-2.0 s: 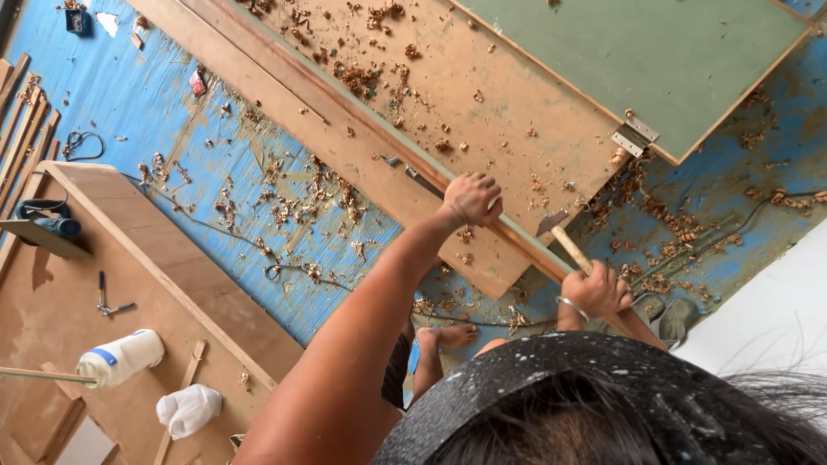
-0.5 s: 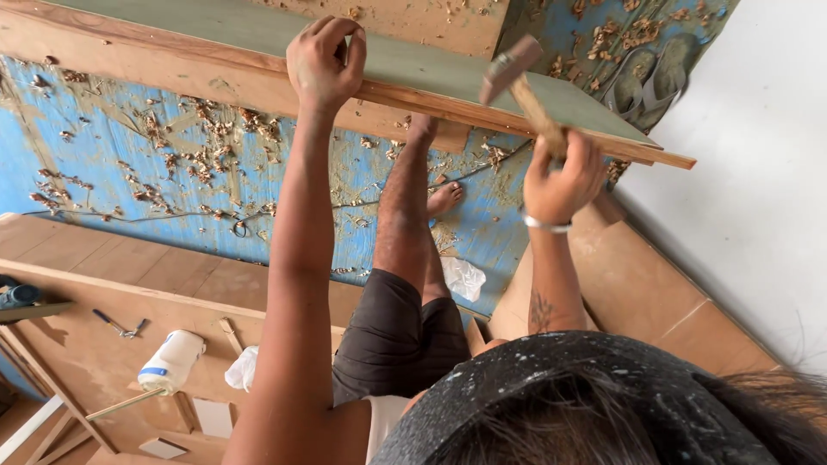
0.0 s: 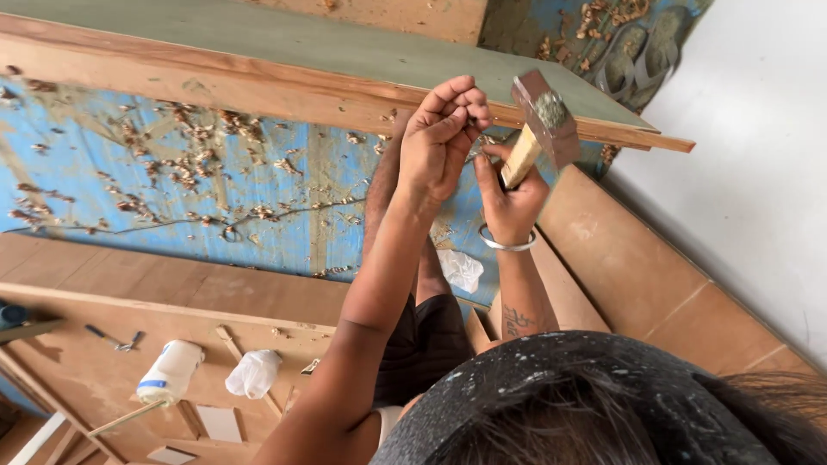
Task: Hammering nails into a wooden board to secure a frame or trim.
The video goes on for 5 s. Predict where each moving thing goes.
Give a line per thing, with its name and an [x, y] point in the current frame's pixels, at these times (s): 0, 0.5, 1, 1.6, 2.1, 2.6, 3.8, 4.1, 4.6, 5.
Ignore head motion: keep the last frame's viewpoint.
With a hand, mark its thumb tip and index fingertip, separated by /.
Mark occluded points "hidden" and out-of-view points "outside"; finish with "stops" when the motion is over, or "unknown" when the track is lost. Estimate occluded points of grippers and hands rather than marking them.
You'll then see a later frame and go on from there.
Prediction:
wooden-handled hammer: [530, 145] [554, 117] [600, 132] [533, 157] [525, 170] [503, 147] [516, 154] [531, 155] [532, 180] [547, 176]
bunch of small nails: [473, 124] [494, 131] hidden hidden hidden hidden hidden hidden hidden hidden
left hand: [461, 109]/[470, 80] [488, 120]/[504, 100] [513, 156]/[525, 148] [453, 99]/[467, 85] [459, 90]/[466, 63] [455, 92]/[461, 72] [461, 112]/[471, 94] [445, 133]/[459, 96] [455, 126]/[471, 103] [447, 131]/[463, 97]
right hand: [481, 155]/[489, 149] [496, 143]/[502, 140] [529, 161]/[533, 164] [504, 188]/[505, 187] [504, 194]/[523, 185] [493, 187]/[507, 168] [475, 185]/[476, 165] [434, 182]/[442, 157] [519, 222]/[540, 204] [528, 217]/[553, 198]

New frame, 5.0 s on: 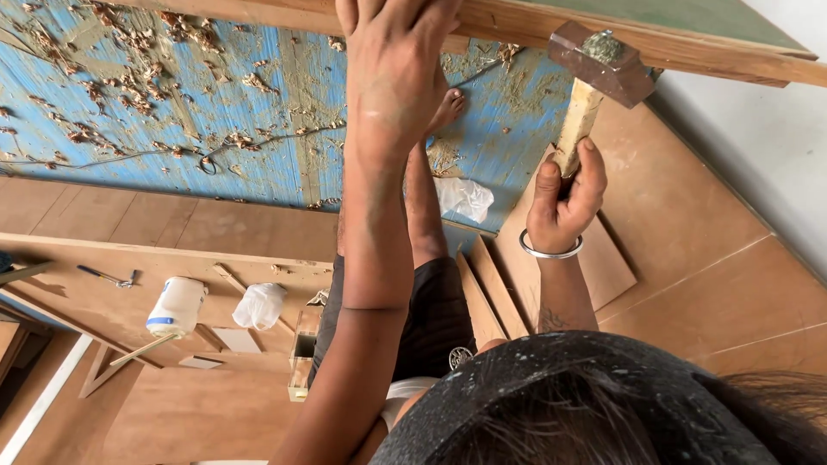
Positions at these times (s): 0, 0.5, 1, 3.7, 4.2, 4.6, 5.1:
wooden-handled hammer: [583, 110] [571, 96] [565, 94] [556, 124] [559, 122] [590, 186] [568, 133]
left hand: [431, 51]/outside [432, 47]/outside [434, 46]/[465, 7] unknown
right hand: [548, 168]/[587, 144] [538, 159]/[576, 133] [537, 152]/[572, 129] [552, 173]/[572, 148] [547, 163]/[566, 144] [551, 181]/[569, 167] [561, 181]/[570, 162]

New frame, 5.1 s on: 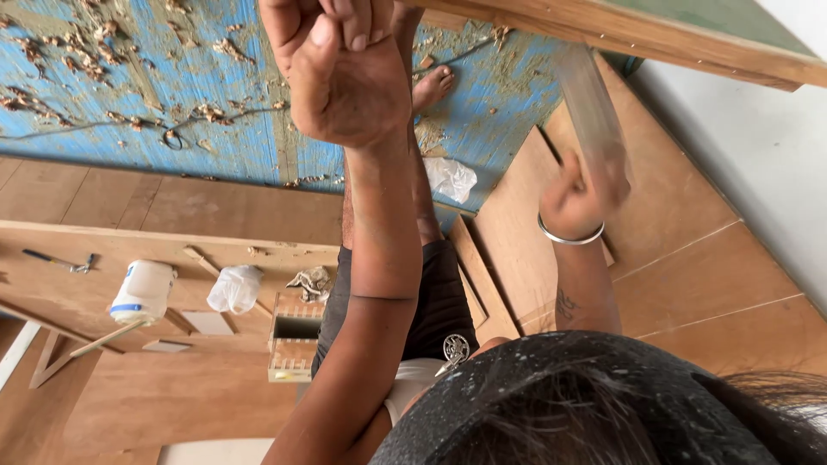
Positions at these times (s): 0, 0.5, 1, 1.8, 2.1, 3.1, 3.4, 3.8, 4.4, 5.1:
wooden-handled hammer: [591, 119] [599, 122] [556, 97] [613, 115] [631, 151] [701, 171] [698, 170] [593, 153] [602, 154] [594, 95]
left hand: [325, 28]/outside [303, 49]/outside [336, 43]/outside [565, 69]/[585, 79] [588, 87]/[615, 93] [604, 136]/[623, 115] [621, 134]/[632, 128] outside outside outside
right hand: [579, 169]/[593, 150] [566, 161]/[595, 145] [562, 167]/[576, 149] [540, 92]/[571, 71] [582, 120]/[578, 110] [623, 152]/[616, 159] [619, 155]/[607, 161] [537, 166]/[536, 169] [564, 177]/[627, 179] [575, 159]/[611, 140]

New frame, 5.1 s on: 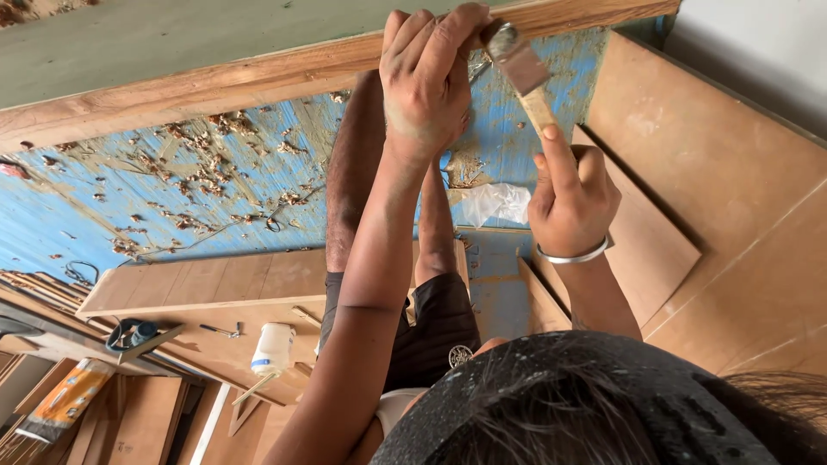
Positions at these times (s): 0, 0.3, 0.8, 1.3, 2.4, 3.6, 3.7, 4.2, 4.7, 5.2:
wooden-handled hammer: [532, 97] [533, 93] [567, 87] [569, 90] [560, 128] [554, 108] [557, 102] [589, 200] [560, 112] [596, 224]
left hand: [462, 32]/[480, 2] [465, 29]/[481, 5] [458, 36]/outside [461, 46]/[474, 8] [433, 59]/[469, 13] [445, 56]/[476, 15] [445, 61]/[475, 18] [452, 54]/[478, 18] [461, 53]/[484, 11] [475, 46]/[487, 16]
right hand: [546, 156]/[554, 132] [543, 153]/[553, 127] [558, 147]/[580, 125] [561, 145]/[584, 122] [560, 171]/[585, 156] [567, 164]/[573, 148] [561, 152]/[575, 133] [568, 172]/[576, 150] [564, 160]/[574, 142] [564, 174]/[570, 156]

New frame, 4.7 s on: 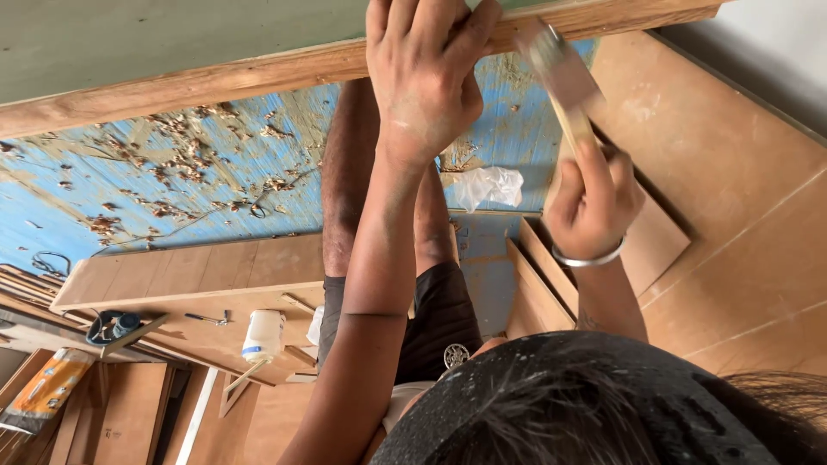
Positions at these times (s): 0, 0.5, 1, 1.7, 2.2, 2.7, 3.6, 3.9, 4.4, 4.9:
wooden-handled hammer: [569, 103] [603, 221] [573, 100] [589, 132] [645, 130] [693, 121] [619, 167] [618, 159] [647, 143] [622, 63]
left hand: [466, 42]/outside [483, 35]/[499, 3] [477, 32]/[496, 5] [484, 44]/[500, 13] [588, 92]/[622, 91] [618, 118]/[654, 105] outside outside outside outside
right hand: [571, 154]/[583, 135] [571, 169]/[578, 151] [567, 156]/[588, 134] [575, 166]/[598, 147] [561, 139]/[568, 133] [610, 134]/[615, 135] [565, 186]/[565, 187] [558, 181]/[555, 185] [603, 190]/[670, 181] [601, 158]/[639, 126]

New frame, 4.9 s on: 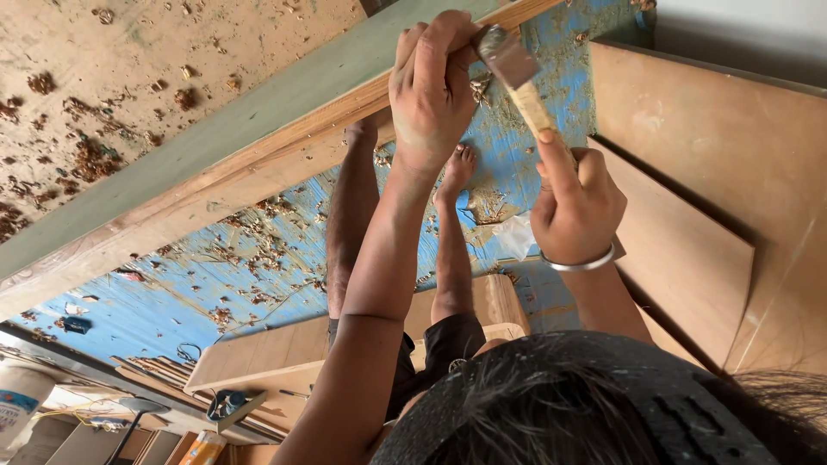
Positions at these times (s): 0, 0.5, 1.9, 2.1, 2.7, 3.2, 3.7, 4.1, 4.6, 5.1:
wooden-handled hammer: [525, 97] [563, 112] [557, 119] [547, 113] [555, 133] [547, 137] [542, 109] [567, 144] [533, 117] [590, 169]
left hand: [449, 46]/[462, 17] [474, 37]/[475, 6] [495, 57]/[479, 25] [496, 57]/[479, 25] [495, 58]/[480, 25] [494, 59]/[480, 23] [489, 64]/[477, 24] [492, 65]/[479, 22] stops
right hand: [549, 166]/[549, 136] [556, 167]/[575, 143] [552, 175]/[578, 153] [552, 173]/[571, 150] [559, 179]/[571, 148] [556, 192]/[562, 176] [552, 167]/[563, 137] [563, 178]/[571, 150] [559, 189]/[569, 164] [566, 182]/[576, 152]

